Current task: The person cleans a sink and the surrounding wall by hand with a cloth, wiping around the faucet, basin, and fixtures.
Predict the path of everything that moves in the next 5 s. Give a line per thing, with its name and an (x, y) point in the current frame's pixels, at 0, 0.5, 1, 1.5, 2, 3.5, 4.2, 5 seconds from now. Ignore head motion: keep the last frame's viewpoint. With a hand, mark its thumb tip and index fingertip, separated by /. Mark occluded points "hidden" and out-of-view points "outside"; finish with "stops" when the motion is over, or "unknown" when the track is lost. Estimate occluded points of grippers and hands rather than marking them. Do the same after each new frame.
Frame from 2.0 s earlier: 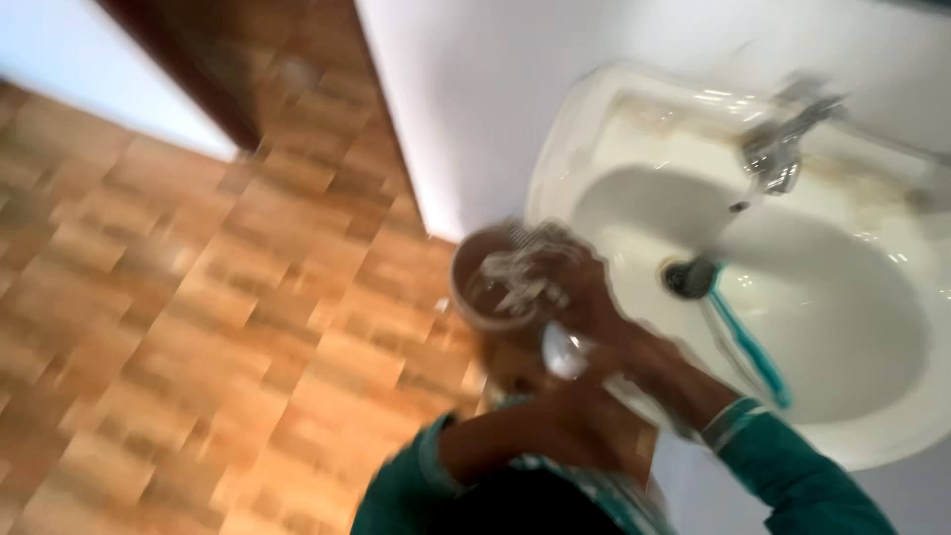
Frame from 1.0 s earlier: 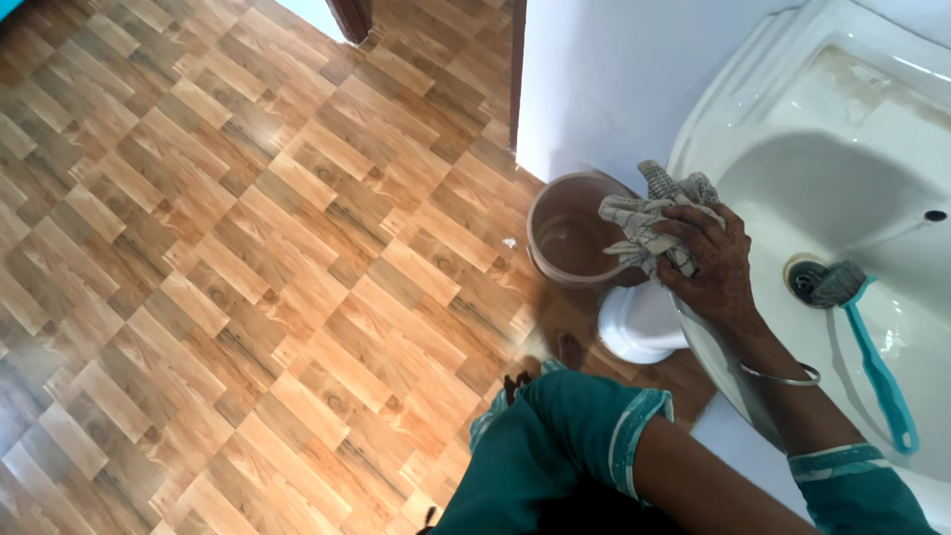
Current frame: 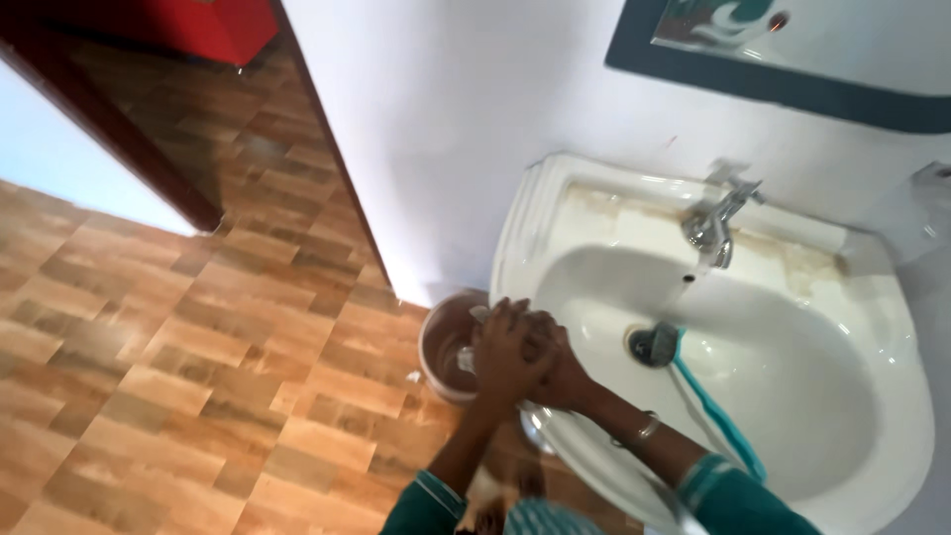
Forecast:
gray checkered cleaning cloth: (493, 339) (503, 292) (564, 461) (516, 333) (507, 359) (566, 429) (835, 425) (841, 367)
left hand: (552, 354)/(540, 319) (519, 285)/(493, 267) (573, 489)/(563, 464) (462, 300)/(467, 288) (460, 371)/(468, 356) (529, 408)/(534, 387) (875, 452)/(854, 399) (885, 408)/(862, 365)
right hand: (508, 381)/(498, 330) (485, 325)/(480, 281) (564, 532)/(533, 481) (460, 354)/(455, 309) (470, 427)/(456, 386) (511, 463)/(517, 406) (844, 439)/(839, 394) (868, 392)/(856, 365)

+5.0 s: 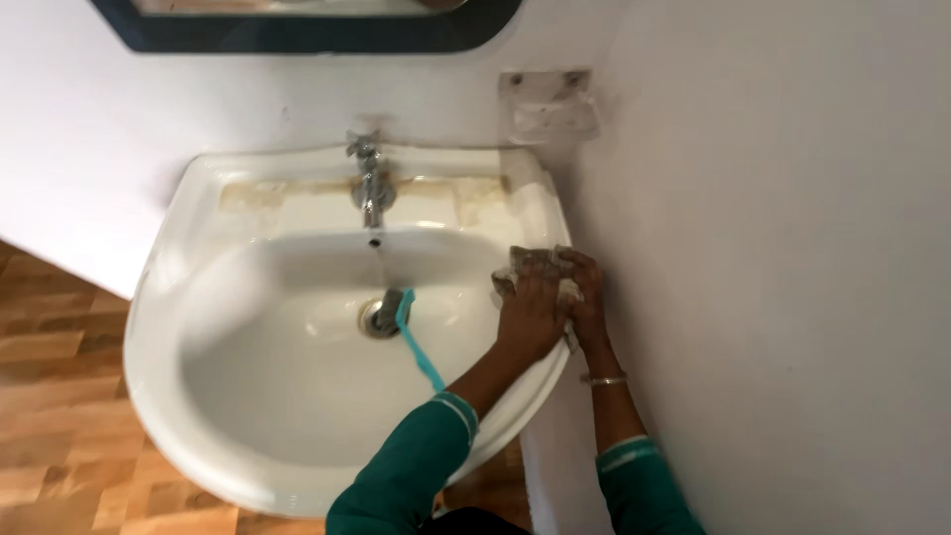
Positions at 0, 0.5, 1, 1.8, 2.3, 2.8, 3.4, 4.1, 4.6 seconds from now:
gray checkered cleaning cloth: (538, 273) (541, 288) (519, 399) (537, 349) (438, 467) (497, 440) (430, 478) (287, 464) (405, 470)
left hand: (570, 298)/(552, 266) (567, 312)/(552, 282) (534, 428)/(515, 391) (544, 382)/(530, 346) (411, 526)/(397, 472) (501, 498)/(462, 447) (393, 502)/(377, 463) (248, 470)/(228, 435) (372, 511)/(356, 474)
right hand: (557, 289)/(555, 266) (565, 302)/(565, 268) (527, 414)/(523, 376) (546, 354)/(544, 330) (405, 524)/(402, 459) (466, 500)/(456, 436) (358, 497)/(370, 449) outside/(187, 476) (386, 520)/(360, 456)

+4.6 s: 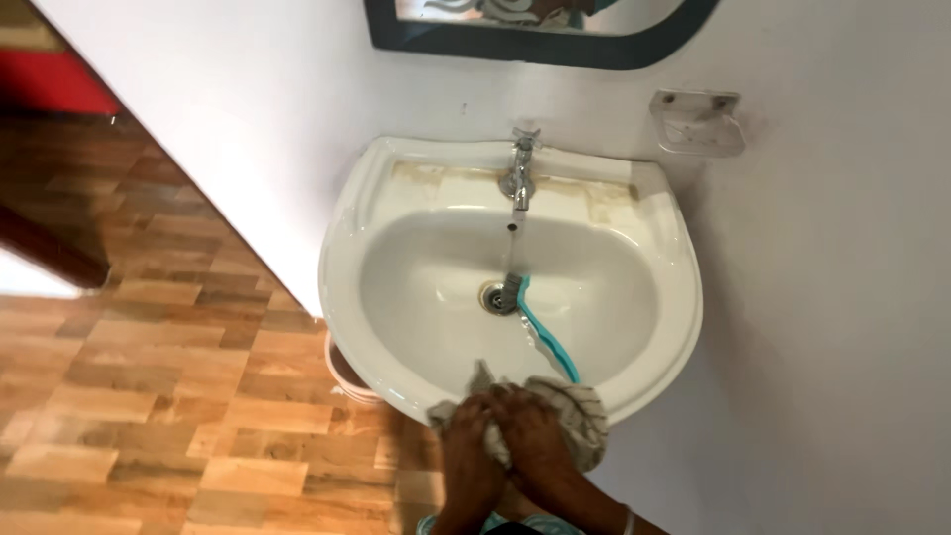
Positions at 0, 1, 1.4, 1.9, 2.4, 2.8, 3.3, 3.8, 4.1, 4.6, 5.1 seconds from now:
gray checkered cleaning cloth: (528, 416) (383, 264) (388, 244) (373, 279) (399, 223) (405, 206) (413, 202) (400, 231) (378, 263) (366, 345) (359, 295)
left hand: (492, 447)/(490, 407) (341, 267)/(341, 250) (338, 257)/(342, 245) (381, 298)/(347, 270) (399, 218)/(374, 185) (412, 193)/(395, 166) (419, 187)/(392, 167) (411, 232)/(375, 208) (404, 263)/(372, 242) (400, 367)/(356, 342) (301, 260)/(257, 237)
right hand: (500, 459)/(492, 394) (350, 280)/(340, 240) (349, 258)/(342, 225) (357, 303)/(345, 273) (358, 218)/(363, 190) (368, 199)/(377, 172) (386, 193)/(390, 170) (378, 243)/(375, 213) (377, 274)/(364, 244) (377, 391)/(352, 346) (339, 220)/(340, 231)

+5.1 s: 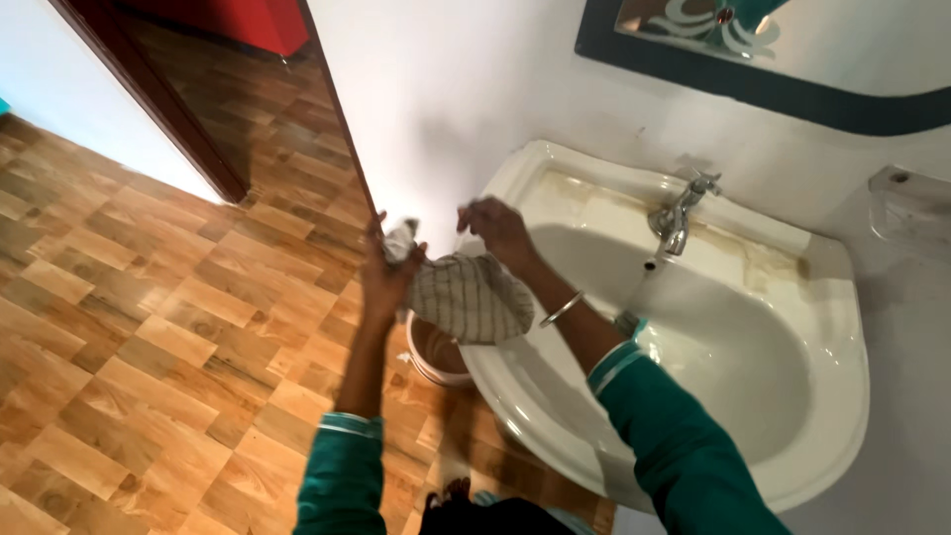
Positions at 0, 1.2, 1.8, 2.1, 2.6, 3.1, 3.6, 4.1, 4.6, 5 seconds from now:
gray checkered cleaning cloth: (464, 294) (454, 260) (468, 260) (487, 243) (467, 297) (486, 364) (480, 283) (482, 348) (476, 333) (482, 271)
left hand: (420, 248)/(384, 216) (406, 303)/(407, 282) (492, 280)/(468, 244) (503, 241)/(483, 208) (494, 306)/(465, 270) (533, 397)/(497, 351) (495, 282)/(479, 245) (508, 358)/(468, 319) (488, 335)/(475, 310) (480, 243)/(472, 232)
right hand: (462, 215)/(459, 226) (513, 221)/(496, 216) (439, 290)/(440, 247) (449, 264)/(459, 224) (448, 336)/(442, 286) (480, 437)/(463, 378) (442, 310)/(454, 257) (478, 419)/(459, 346) (460, 401)/(452, 332) (437, 295)/(449, 236)

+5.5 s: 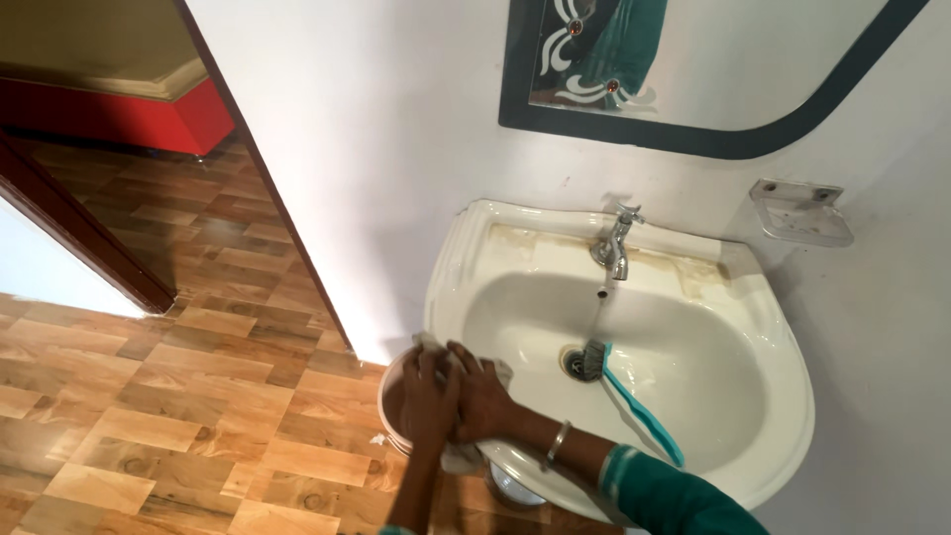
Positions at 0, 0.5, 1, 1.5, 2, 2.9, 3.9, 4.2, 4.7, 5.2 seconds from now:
gray checkered cleaning cloth: (458, 383) (450, 373) (460, 328) (466, 405) (464, 326) (465, 250) (460, 335) (454, 412) (576, 494) (693, 477)
left hand: (458, 370)/(442, 356) (461, 353)/(451, 338) (456, 304)/(453, 293) (488, 415)/(472, 393) (457, 305)/(441, 288) (490, 223)/(469, 214) (440, 319)/(436, 311) (451, 394)/(445, 378) (629, 530)/(616, 485) (747, 520)/(766, 461)
right hand: (447, 432)/(425, 369) (432, 429)/(422, 359) (427, 366)/(434, 306) (492, 484)/(452, 422) (442, 368)/(430, 323) (466, 241)/(470, 216) (434, 375)/(422, 332) (450, 447)/(434, 416) outside (718, 487)/(715, 471)

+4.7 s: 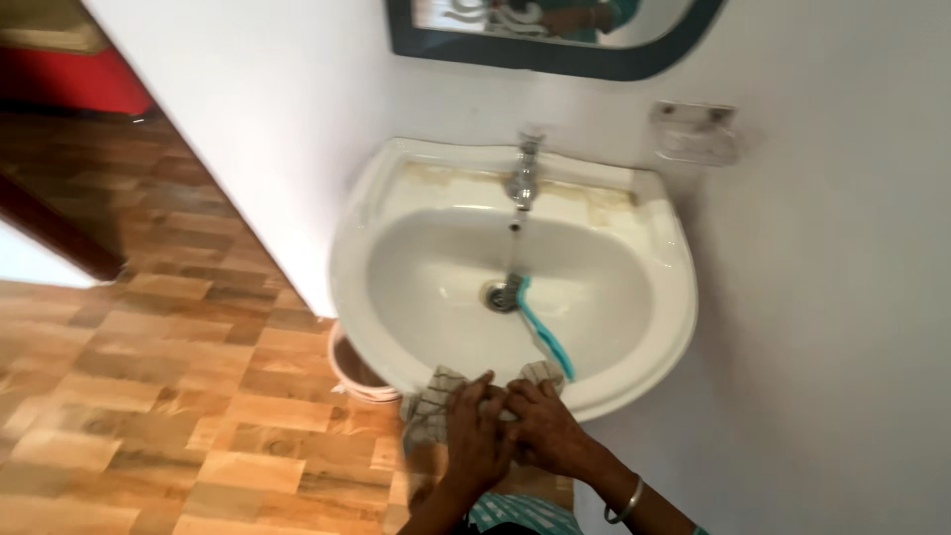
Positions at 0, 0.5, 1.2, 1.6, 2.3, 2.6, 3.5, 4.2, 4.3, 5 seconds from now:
gray checkered cleaning cloth: (473, 401) (588, 381) (632, 322) (602, 353) (613, 254) (610, 248) (624, 265) (615, 243) (614, 243) (627, 249)
left hand: (513, 425)/(502, 388) (630, 412)/(646, 359) (684, 313)/(681, 273) (638, 375)/(639, 324) (658, 240)/(640, 199) (646, 227)/(621, 186) (649, 269)/(644, 232) (647, 226)/(630, 192) (644, 217)/(628, 185) (654, 252)/(648, 219)
right hand: (516, 453)/(509, 439) (612, 388)/(610, 375) (669, 293)/(666, 279) (654, 356)/(638, 333) (643, 226)/(637, 221) (634, 213)/(625, 208) (660, 262)/(650, 247) (635, 219)/(633, 206) (637, 216)/(628, 198) (657, 248)/(651, 233)

